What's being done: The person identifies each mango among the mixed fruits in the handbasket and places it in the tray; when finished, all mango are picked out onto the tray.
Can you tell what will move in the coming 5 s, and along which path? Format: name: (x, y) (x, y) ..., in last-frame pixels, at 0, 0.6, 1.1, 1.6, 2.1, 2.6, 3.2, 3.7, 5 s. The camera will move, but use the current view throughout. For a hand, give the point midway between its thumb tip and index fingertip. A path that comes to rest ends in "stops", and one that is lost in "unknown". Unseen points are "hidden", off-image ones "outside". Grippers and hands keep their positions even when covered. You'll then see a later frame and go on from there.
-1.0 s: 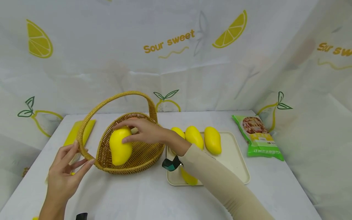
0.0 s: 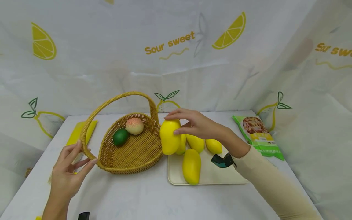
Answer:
yellow mango: (171, 137) (202, 138) (213, 148) (213, 163) (213, 165) stops
right hand: (173, 128) (207, 132) (218, 142) (216, 155) (215, 159) (216, 158) (215, 159) (214, 161) (215, 156)

